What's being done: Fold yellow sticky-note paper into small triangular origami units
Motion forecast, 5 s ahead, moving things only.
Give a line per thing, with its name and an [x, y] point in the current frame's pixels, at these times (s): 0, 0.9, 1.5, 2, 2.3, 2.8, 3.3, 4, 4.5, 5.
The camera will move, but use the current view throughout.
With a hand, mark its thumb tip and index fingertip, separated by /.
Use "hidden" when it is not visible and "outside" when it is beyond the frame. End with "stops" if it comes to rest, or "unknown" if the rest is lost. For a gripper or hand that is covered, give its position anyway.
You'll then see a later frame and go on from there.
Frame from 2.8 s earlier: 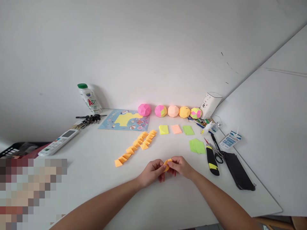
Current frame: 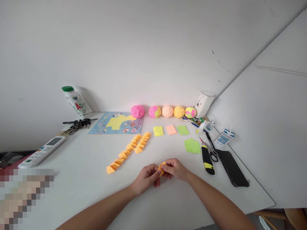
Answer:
left hand: [162, 170]/[159, 176] [159, 168]/[157, 175] [160, 168]/[158, 174] [161, 167]/[159, 173] [159, 163]/[158, 169] [161, 164]/[160, 169] [161, 163]/[159, 168] [159, 163]/[156, 168] [159, 161]/[160, 165] [159, 163]/[165, 164]

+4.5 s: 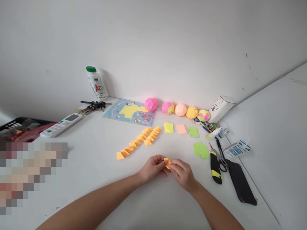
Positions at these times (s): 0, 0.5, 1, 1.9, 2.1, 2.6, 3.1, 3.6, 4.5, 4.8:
left hand: [169, 159]/[169, 163] [170, 162]/[174, 163] [170, 166]/[175, 165] [170, 166]/[169, 170] [171, 166]/[167, 172] [170, 166]/[167, 172] [169, 165]/[165, 170] [167, 160]/[165, 168] [166, 159]/[167, 166] [167, 161]/[169, 163]

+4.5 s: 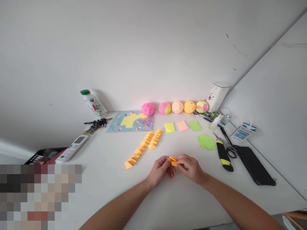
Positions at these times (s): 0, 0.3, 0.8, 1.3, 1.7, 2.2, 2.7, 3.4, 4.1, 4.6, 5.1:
left hand: [170, 158]/[173, 164] [172, 160]/[175, 161] [173, 162]/[176, 160] [174, 163]/[177, 161] [175, 164]/[178, 162] [176, 165]/[178, 161] [175, 164]/[176, 161] [175, 163]/[170, 166] [172, 159]/[171, 165] stops
right hand: [179, 163]/[177, 167] [178, 164]/[175, 167] [178, 165]/[173, 167] [175, 164]/[175, 165] [175, 163]/[177, 163] [175, 167]/[177, 157] [178, 165]/[176, 157] [176, 166]/[174, 160] [178, 170]/[173, 168] [177, 166]/[173, 168] [178, 163]/[175, 166]

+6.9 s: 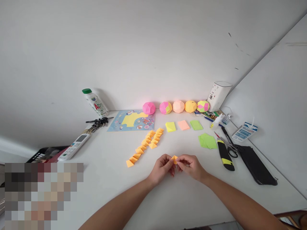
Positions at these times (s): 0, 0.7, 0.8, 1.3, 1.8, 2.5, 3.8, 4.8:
yellow-orange folded paper unit: [175, 160] [174, 163] [174, 163] [177, 158] [177, 158] [172, 148] [159, 132] [160, 131]
left hand: [174, 158]/[172, 163] [173, 156]/[170, 164] [173, 157]/[171, 164] [171, 154]/[174, 160] [174, 155]/[174, 161] [187, 192]/[188, 167] [187, 195]/[189, 167] [187, 196]/[188, 170]
right hand: [178, 163]/[177, 164] [181, 165]/[174, 162] [181, 165]/[174, 164] [181, 158]/[180, 161] [181, 158]/[179, 158] [177, 147]/[177, 149] [162, 137]/[161, 138] [185, 132]/[186, 126]

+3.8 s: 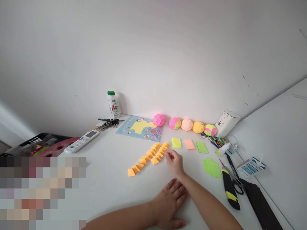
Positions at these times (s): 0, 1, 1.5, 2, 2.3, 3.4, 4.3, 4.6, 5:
loose pile of green paper squares: [212, 168] [212, 168] [184, 161] [184, 166] [184, 165] [187, 164] stops
single green paper square: hidden hidden hidden hidden [184, 164] [185, 165] [187, 172] [182, 179] [183, 179]
left hand: [187, 228]/[191, 193] [186, 229]/[189, 197] [186, 228]/[189, 195] [185, 227]/[189, 196] [183, 203]/[185, 196] [176, 181]/[178, 181] [182, 182]/[185, 184] [179, 178]/[178, 182] [176, 171]/[178, 181]
right hand: [167, 153]/[166, 153] [189, 153]/[191, 147] [180, 164]/[183, 156] [187, 172]/[184, 164] [186, 171]/[184, 165] [191, 170]/[186, 170] [194, 170]/[192, 176] [190, 176]/[188, 184] [191, 180]/[193, 185]

